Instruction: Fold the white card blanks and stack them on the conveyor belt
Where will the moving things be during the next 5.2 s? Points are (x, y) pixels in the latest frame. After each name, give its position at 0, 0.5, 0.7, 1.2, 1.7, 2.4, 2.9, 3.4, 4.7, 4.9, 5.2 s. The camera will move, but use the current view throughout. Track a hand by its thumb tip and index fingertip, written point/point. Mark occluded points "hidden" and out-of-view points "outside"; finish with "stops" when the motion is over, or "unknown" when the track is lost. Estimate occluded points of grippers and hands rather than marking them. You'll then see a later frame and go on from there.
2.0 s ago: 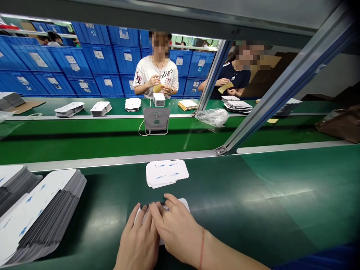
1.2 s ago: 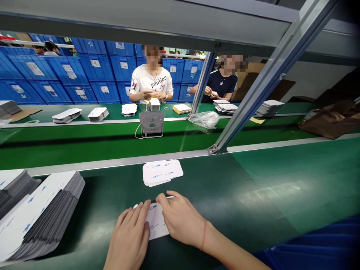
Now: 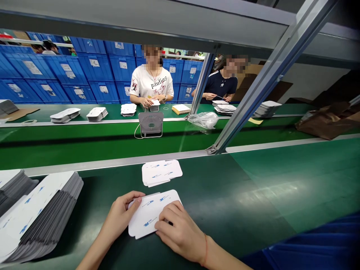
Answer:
white card blank with blue print: (154, 213) (155, 212) (155, 210) (153, 205) (153, 201) (150, 202) (149, 203) (149, 204) (153, 205) stops
left hand: (143, 197)/(146, 198) (143, 198)/(146, 197) (142, 197)/(146, 196) (144, 209)/(147, 207) (143, 218)/(145, 225) (142, 216)/(145, 207) (142, 216)/(144, 204) (146, 216)/(146, 203) (135, 222)/(144, 207) (143, 220)/(145, 207) (148, 217)/(145, 206)
right hand: (158, 227)/(158, 231) (160, 225)/(159, 231) (159, 224)/(161, 231) (154, 220)/(156, 226) (155, 219)/(156, 221) (154, 219)/(154, 215) (152, 220)/(155, 207) (152, 221)/(155, 208) (163, 215)/(156, 204) stops

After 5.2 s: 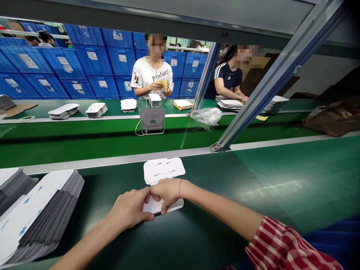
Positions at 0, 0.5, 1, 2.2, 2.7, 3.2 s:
left hand: (150, 216)/(148, 205) (150, 216)/(146, 205) (148, 218)/(146, 206) (140, 218)/(145, 209) (139, 217)/(145, 209) (141, 219)/(142, 216)
right hand: (165, 216)/(159, 203) (157, 219)/(159, 204) (159, 218)/(153, 205) (165, 216)/(159, 207) (164, 214)/(151, 205) (158, 222)/(160, 215)

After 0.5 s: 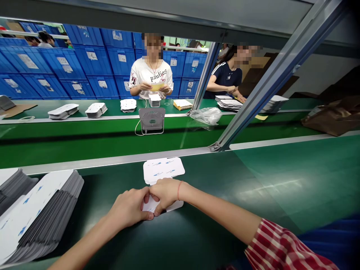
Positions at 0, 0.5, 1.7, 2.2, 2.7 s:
left hand: (150, 215)/(146, 205) (147, 218)/(146, 206) (140, 218)/(145, 209) (139, 217)/(145, 209) (141, 219)/(141, 216)
right hand: (157, 219)/(158, 204) (159, 217)/(152, 205) (165, 216)/(159, 206) (164, 213)/(151, 205) (158, 222)/(160, 215)

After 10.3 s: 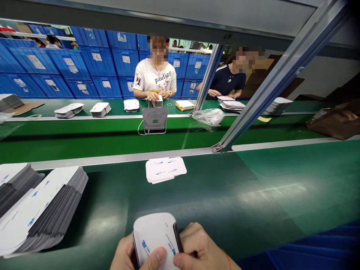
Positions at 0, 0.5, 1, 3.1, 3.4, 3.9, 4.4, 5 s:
white card blank with blue print: (157, 241) (157, 241) (149, 232) (144, 229) (141, 229) outside (16, 207) (28, 208)
right hand: (170, 263)/(197, 263) outside/(195, 267) (162, 242)/(167, 230) (170, 214)/(163, 215) (164, 215)/(155, 204) (182, 193)/(180, 182) stops

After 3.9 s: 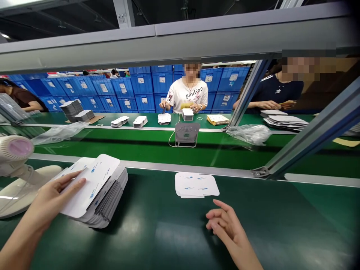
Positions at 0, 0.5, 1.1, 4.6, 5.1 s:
white card blank with blue print: (92, 184) (97, 188) stops
white card blank with blue print: (197, 184) (197, 184) (197, 184) (185, 229) (181, 249)
left hand: (89, 178)/(86, 173) (92, 179)/(89, 177) (93, 183)/(91, 183) unknown
right hand: (216, 216)/(213, 203) (216, 217)/(211, 203) (215, 216)/(211, 203) (207, 236)/(192, 221) (215, 244)/(199, 242)

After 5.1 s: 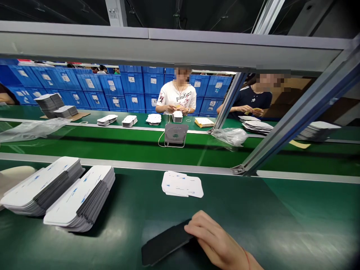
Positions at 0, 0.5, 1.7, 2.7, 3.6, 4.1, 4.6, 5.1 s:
white card blank with blue print: (168, 242) (176, 228) (175, 223) (177, 224) (177, 224) (178, 230) (177, 230) (177, 235)
right hand: (198, 234)/(185, 233) (197, 228)/(191, 223) (195, 198)/(191, 175) (203, 234)/(202, 203) (194, 222)/(186, 210) (194, 213)/(187, 215) (184, 212)/(182, 216) (182, 214)/(182, 215)

